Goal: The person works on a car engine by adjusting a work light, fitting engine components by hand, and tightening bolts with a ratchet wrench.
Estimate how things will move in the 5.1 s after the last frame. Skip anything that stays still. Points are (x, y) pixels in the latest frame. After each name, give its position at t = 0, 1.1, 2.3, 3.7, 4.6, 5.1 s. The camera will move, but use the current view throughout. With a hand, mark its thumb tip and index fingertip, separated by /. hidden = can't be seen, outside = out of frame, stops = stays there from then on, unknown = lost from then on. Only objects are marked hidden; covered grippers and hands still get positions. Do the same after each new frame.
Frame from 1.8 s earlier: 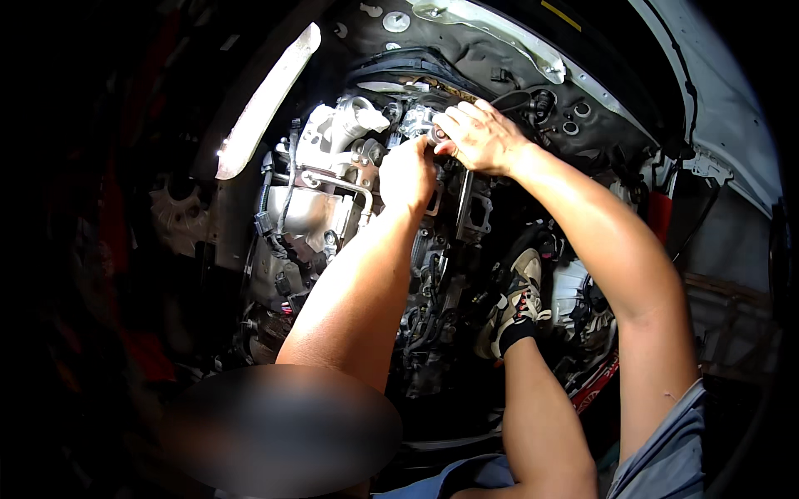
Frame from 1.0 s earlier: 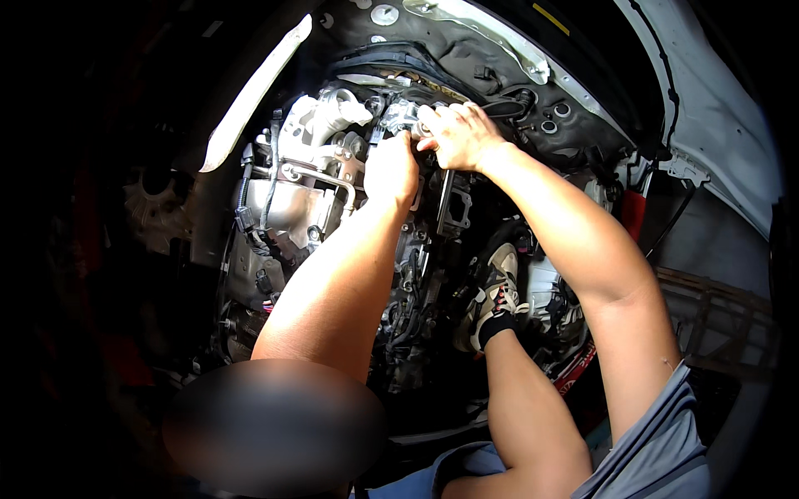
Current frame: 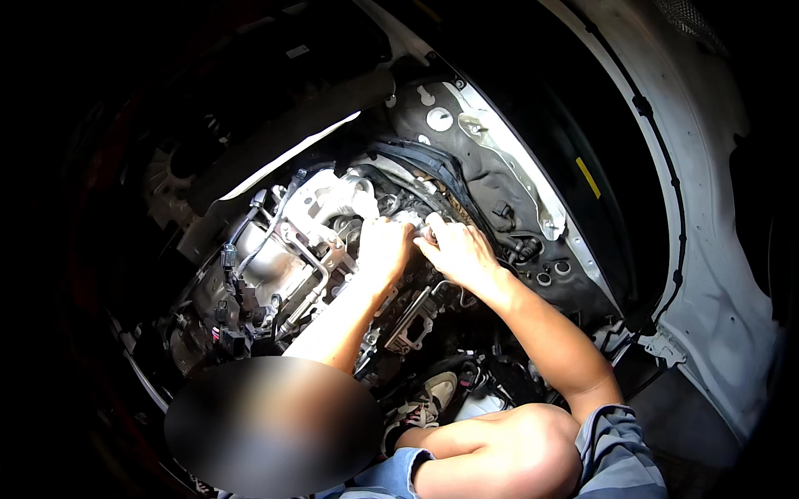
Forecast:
chrome ratchet wrench: (464, 243) (457, 194) (493, 254) (477, 216) (477, 252) (453, 220)
long steel socket: (419, 230) (405, 222) (448, 257) hidden (421, 274) (433, 283)
left hand: (404, 242)/(407, 232) (401, 235)/(400, 230) (437, 268)/(437, 257) (438, 272)/(442, 262) (403, 295)/(392, 268) (417, 293)/(413, 265)
right hand: (418, 241)/(432, 231) (407, 225)/(418, 222) (445, 259)/(459, 261) (447, 265)/(459, 260) (429, 281)/(441, 270) (442, 282)/(441, 275)

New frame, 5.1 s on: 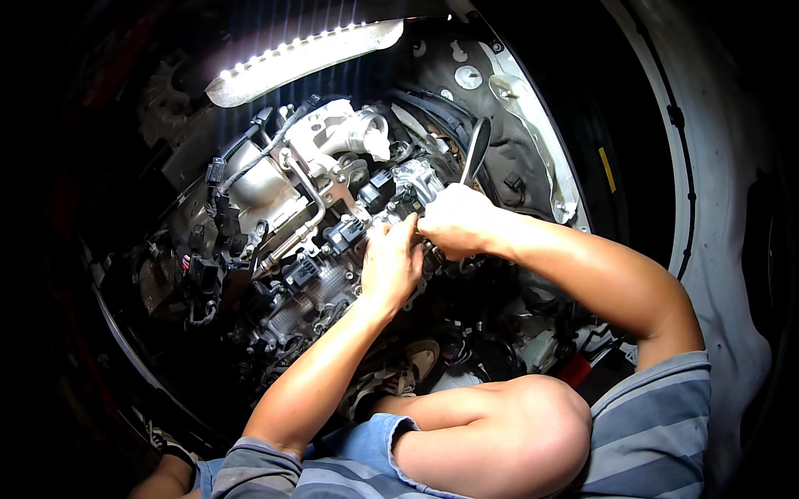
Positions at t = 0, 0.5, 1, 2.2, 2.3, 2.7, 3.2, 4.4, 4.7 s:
chrome ratchet wrench: (466, 178) (483, 187) (511, 274) (476, 288) (475, 287) (483, 281) (488, 261) (475, 249) (474, 286)
long steel socket: (434, 241) (445, 253) (457, 264) (441, 266) (441, 267) (440, 262) (433, 254) (433, 242) hidden
left hand: (413, 249)/(414, 219) (430, 239)/(429, 223) (404, 266)/(406, 235) (381, 295)/(368, 275) stops
right hand: (443, 242)/(443, 234) (443, 239)/(452, 229) (461, 270)/(471, 268) (438, 268)/(444, 271) (440, 268)/(444, 272) (442, 265)/(446, 266) (436, 259)/(443, 255) (442, 252)/(449, 250) (433, 261)/(441, 266)

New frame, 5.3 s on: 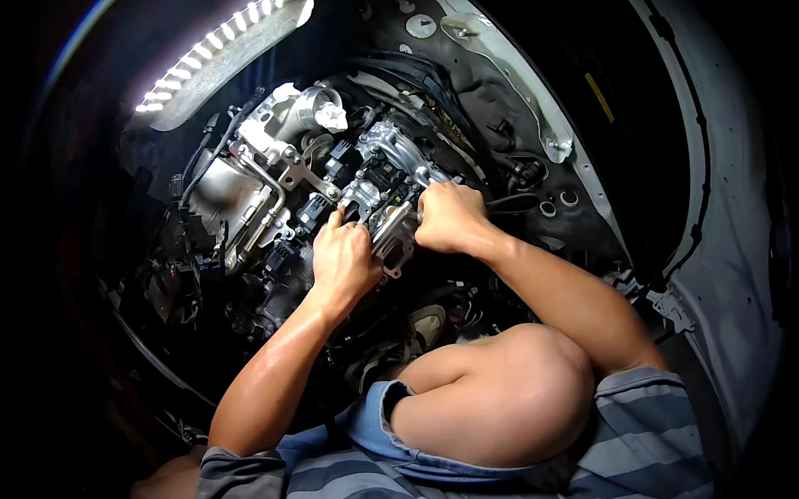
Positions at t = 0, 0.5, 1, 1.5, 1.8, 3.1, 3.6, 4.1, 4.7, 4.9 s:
chrome ratchet wrench: (481, 207) (453, 126) (487, 158) (468, 132) (478, 142) (486, 219) (494, 181) (479, 133) (472, 137) (472, 140)
left hand: (372, 258)/(357, 247) (371, 264)/(359, 248) (374, 255)/(359, 245) (377, 253)/(362, 247) (373, 256)/(357, 248) (425, 207)/(416, 187) (434, 201)/(429, 184) (432, 194)/(428, 191) (417, 195)/(419, 194) (415, 195)/(418, 193)
right hand: (435, 227)/(432, 222) (417, 223)/(428, 215) (409, 202)/(415, 192) (415, 217)/(410, 202) (426, 217)/(422, 209) (426, 178)/(441, 185) (444, 197)/(447, 188) (446, 205)/(448, 184) (418, 183)/(435, 175) (419, 184)/(441, 175)

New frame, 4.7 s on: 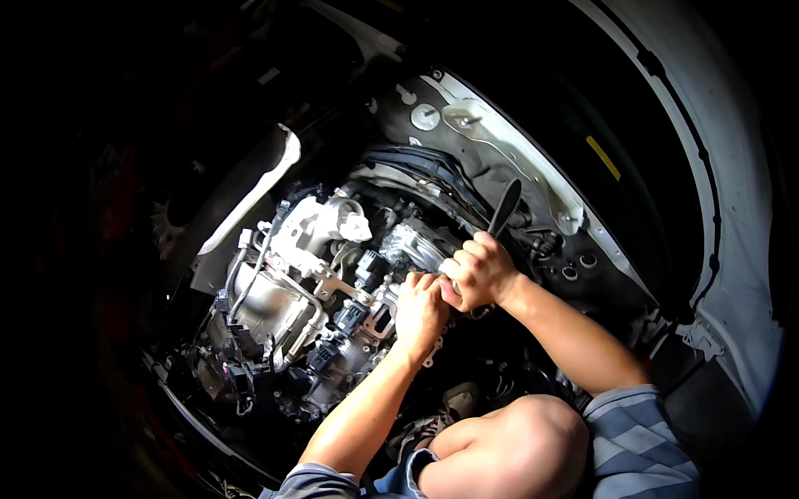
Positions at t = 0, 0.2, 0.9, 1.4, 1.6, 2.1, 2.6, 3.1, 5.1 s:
chrome ratchet wrench: (487, 233) (489, 237) (538, 312) (530, 291) (531, 283) (532, 292) (527, 334) (512, 319) (465, 411)
long steel socket: hidden hidden (488, 309) (491, 306) (492, 305) (494, 303) (479, 334) (468, 325) (437, 403)
left hand: (443, 291)/(445, 290) (442, 291)/(444, 288) (464, 342)/(462, 321) (478, 316)/(481, 304) (478, 314)/(478, 307) (484, 308)/(482, 305) (468, 347)/(469, 342) (457, 324)/(471, 329) (419, 427)/(409, 410)
right hand: (442, 284)/(456, 274) (443, 285)/(462, 273) (484, 309)/(501, 308) (482, 318)/(493, 306) (481, 316)/(494, 307) (492, 311)/(503, 304) (486, 341)/(500, 338) (468, 332)/(482, 324) (440, 442)/(457, 397)

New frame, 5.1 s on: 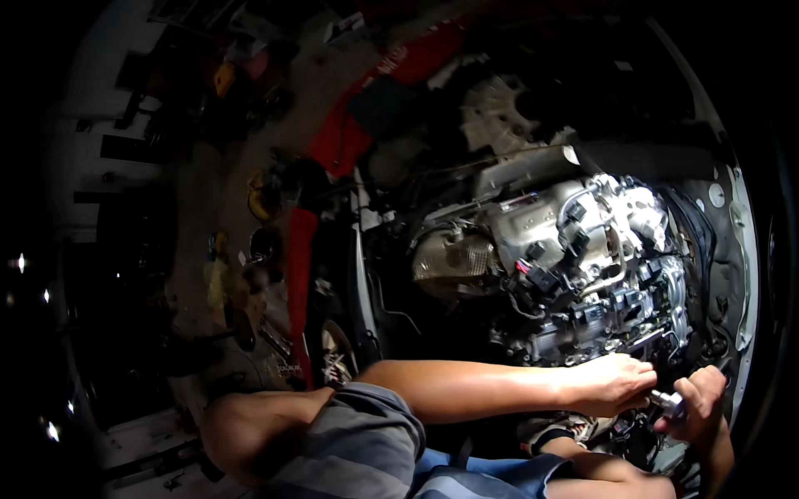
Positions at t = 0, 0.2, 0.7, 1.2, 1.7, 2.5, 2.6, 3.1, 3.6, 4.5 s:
chrome ratchet wrench: (689, 407) (604, 315) (348, 144) (348, 150) (346, 152) (342, 149) (337, 151) (337, 151) (337, 151) hidden
long steel socket: (660, 399) (561, 329) (334, 194) (345, 185) (344, 185) (339, 180) hidden hidden hidden (596, 359)
left hand: (634, 413)/(631, 397) (472, 426)/(464, 407) (346, 196)/(332, 192) (357, 185)/(347, 179) (355, 185)/(345, 180) (347, 181)/(337, 168) (345, 174)/(337, 163) (335, 192)/(359, 194) (537, 191)/(591, 246) (610, 355)/(607, 361)
right hand: (643, 431)/(670, 402) (508, 412)/(505, 389) (349, 190)/(334, 180) (380, 122)/(386, 95) (387, 112)/(401, 102) (398, 109)/(412, 110) (383, 128)/(397, 128) (331, 220)/(342, 196) (540, 313)/(558, 298) (662, 337)/(659, 329)

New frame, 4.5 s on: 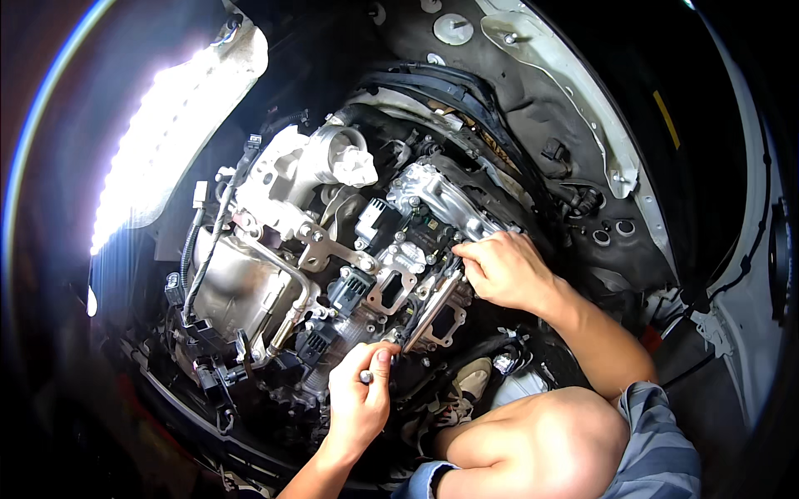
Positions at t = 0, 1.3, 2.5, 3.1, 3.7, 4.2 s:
long steel socket: (373, 367) (431, 304) (371, 400) hidden hidden hidden
left hand: (389, 351)/(396, 352) (428, 294)/(425, 282) (384, 384)/(391, 393) (356, 416)/(361, 419) (354, 404)/(354, 409) (357, 404)/(355, 408)
right hand: (471, 259)/(463, 249) (474, 276)/(457, 260) (457, 307)/(432, 283) (430, 323)/(406, 300) (546, 271)/(505, 272) (416, 323)/(419, 233)

